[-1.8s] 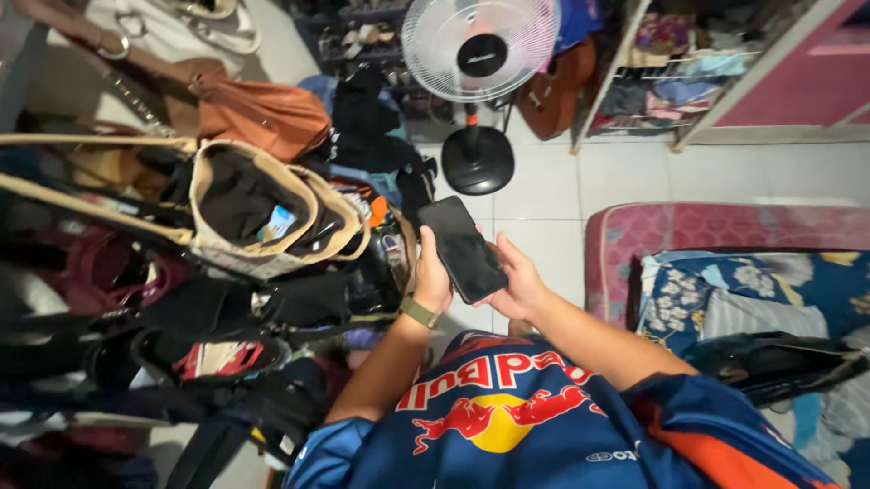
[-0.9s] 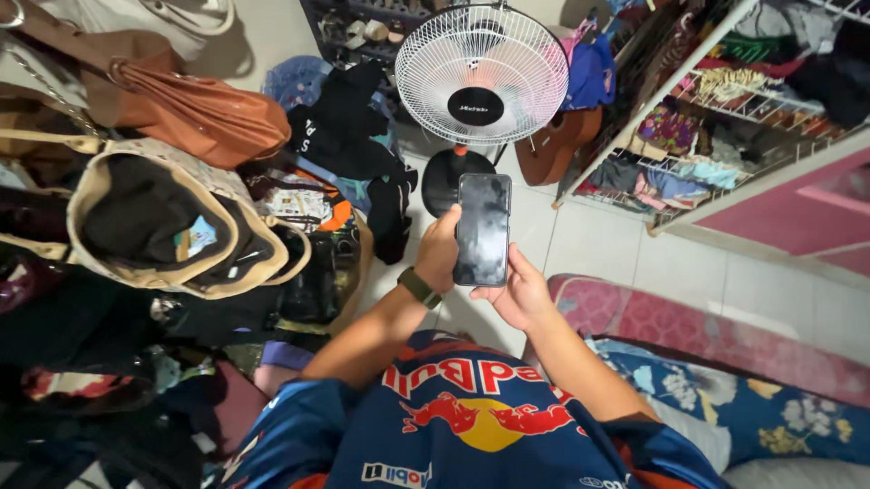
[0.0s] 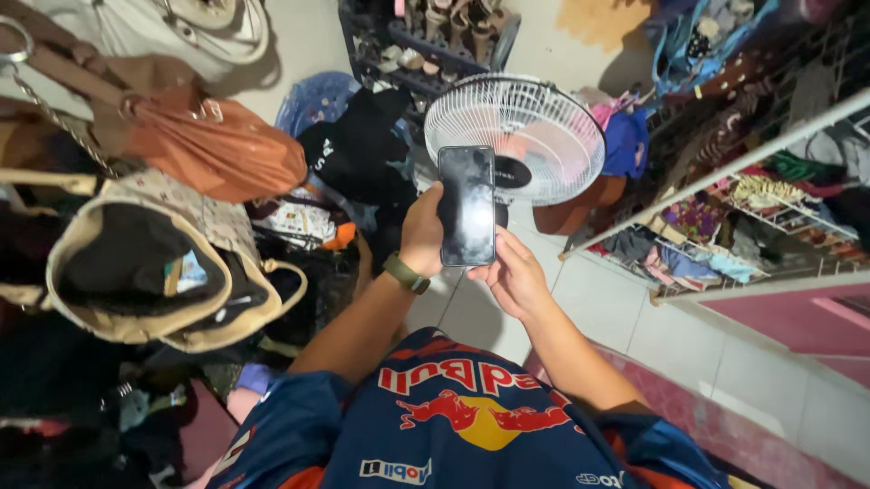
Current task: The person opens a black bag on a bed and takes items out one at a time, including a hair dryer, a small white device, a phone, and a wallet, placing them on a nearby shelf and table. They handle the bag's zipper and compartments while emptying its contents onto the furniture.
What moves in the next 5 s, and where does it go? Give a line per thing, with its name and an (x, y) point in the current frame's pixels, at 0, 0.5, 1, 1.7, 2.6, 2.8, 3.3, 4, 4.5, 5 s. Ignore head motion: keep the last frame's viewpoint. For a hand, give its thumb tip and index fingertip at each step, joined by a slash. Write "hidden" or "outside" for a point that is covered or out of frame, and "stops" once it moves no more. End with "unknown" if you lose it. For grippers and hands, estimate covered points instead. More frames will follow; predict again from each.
black smartphone: (466, 206) (402, 86) outside outside outside outside outside outside outside hidden
left hand: (436, 185)/(459, 186) (372, 64)/(398, 69) (341, 7)/(368, 3) outside outside outside outside outside outside outside
right hand: (501, 237)/(477, 224) (435, 134)/(420, 118) (434, 5)/outside outside outside outside outside outside outside outside

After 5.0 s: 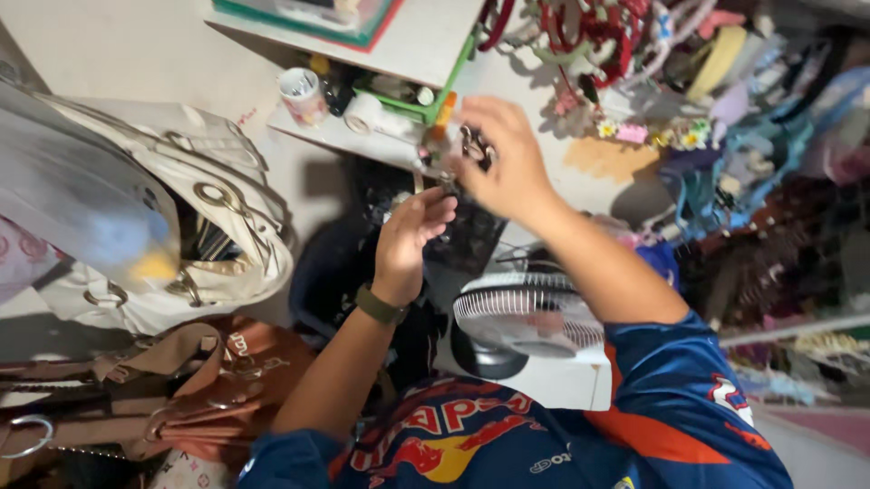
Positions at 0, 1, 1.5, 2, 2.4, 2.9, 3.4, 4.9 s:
left hand: (415, 203)/(440, 192) (604, 429)/(610, 438) outside outside outside outside outside outside
right hand: (453, 157)/(462, 115) outside/(624, 484) outside outside outside outside outside outside

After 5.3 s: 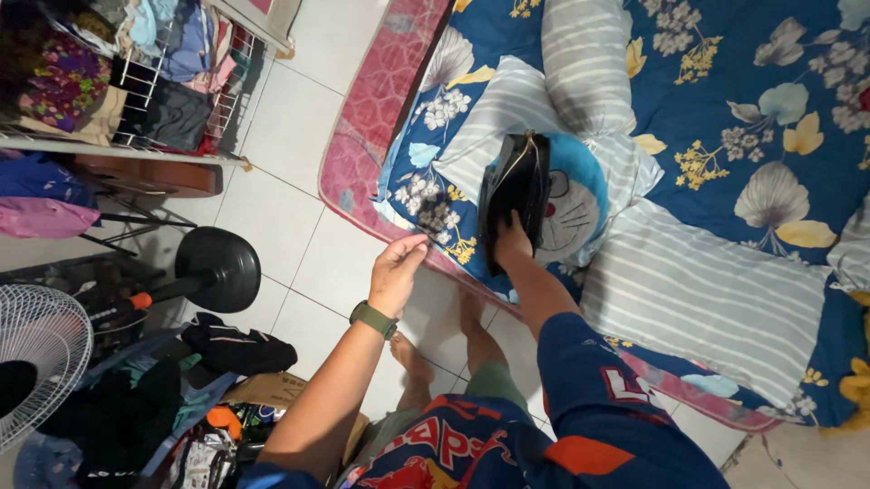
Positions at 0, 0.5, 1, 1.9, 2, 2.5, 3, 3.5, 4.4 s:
brown leather wallet: hidden (508, 211) (514, 212) (242, 425) (187, 476) outside outside outside outside
left hand: (423, 248)/(426, 238) (434, 251)/(438, 239) (424, 266)/(428, 252) (220, 372)/(261, 325) (177, 412)/(209, 365) outside outside outside outside
right hand: (498, 248)/(501, 237) (508, 241)/(512, 224) (526, 236)/(529, 218) (294, 448)/(288, 428) outside/(227, 477) outside outside outside outside

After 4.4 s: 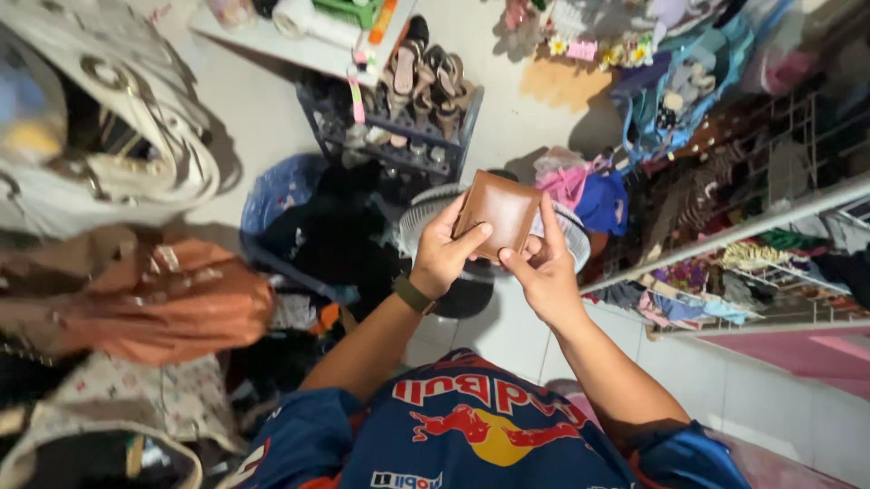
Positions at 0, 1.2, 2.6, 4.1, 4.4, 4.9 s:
brown leather wallet: (498, 216) outside outside hidden hidden hidden
left hand: (485, 226)/(482, 188) outside (457, 141)/(437, 157) outside outside outside
right hand: (506, 253)/(547, 194) outside (511, 153)/(510, 136) outside outside outside

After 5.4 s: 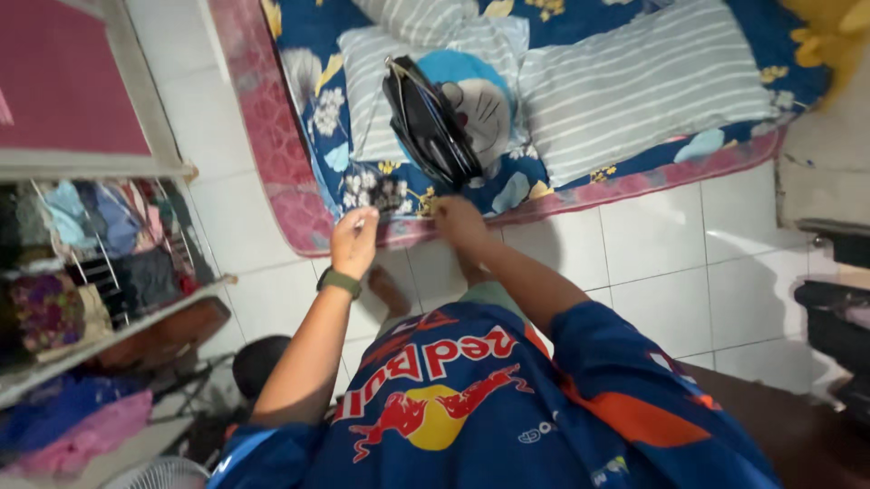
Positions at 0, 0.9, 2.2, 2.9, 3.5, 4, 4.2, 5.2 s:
black glasses case: hidden hidden hidden (418, 120) (442, 126) (363, 224) (328, 278) outside
left hand: (375, 214)/(374, 211) (392, 180)/(392, 180) (394, 183)/(393, 181) (403, 199)/(404, 198) (374, 223)/(374, 219) (355, 242)/(324, 221) (317, 292)/(301, 276) outside
right hand: (437, 214)/(439, 214) (414, 134)/(416, 138) (411, 145)/(408, 143) (421, 141)/(410, 133) (447, 133)/(443, 121) (390, 216)/(391, 195) (354, 268)/(344, 245) outside

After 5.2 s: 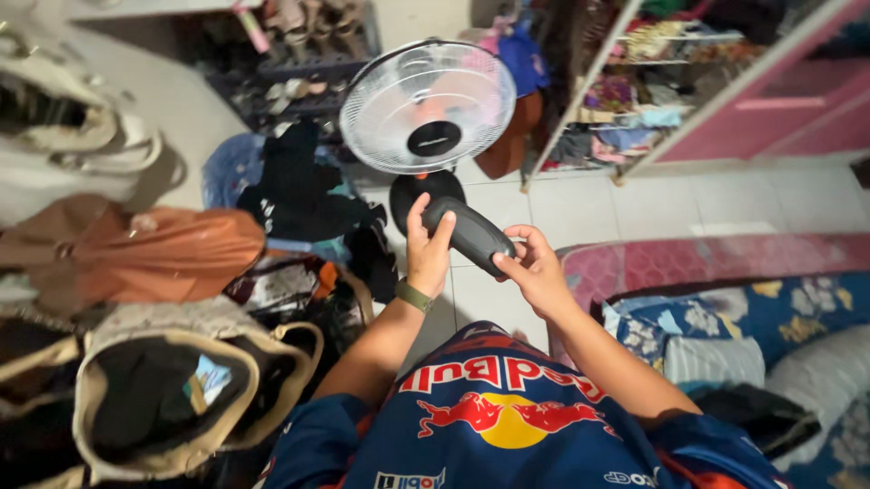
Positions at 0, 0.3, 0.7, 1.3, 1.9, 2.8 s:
black glasses case: (469, 235) (416, 219) (400, 131) (394, 76) (376, 5) hidden
left hand: (450, 216)/(430, 193) (416, 219)/(389, 193) (412, 131)/(378, 116) (393, 74)/(378, 68) (369, 49)/(342, 43) (187, 8)/(188, 2)
right hand: (496, 258)/(504, 231) (442, 244)/(447, 217) (432, 169)/(434, 119) (431, 90)/(417, 63) (408, 19)/outside outside

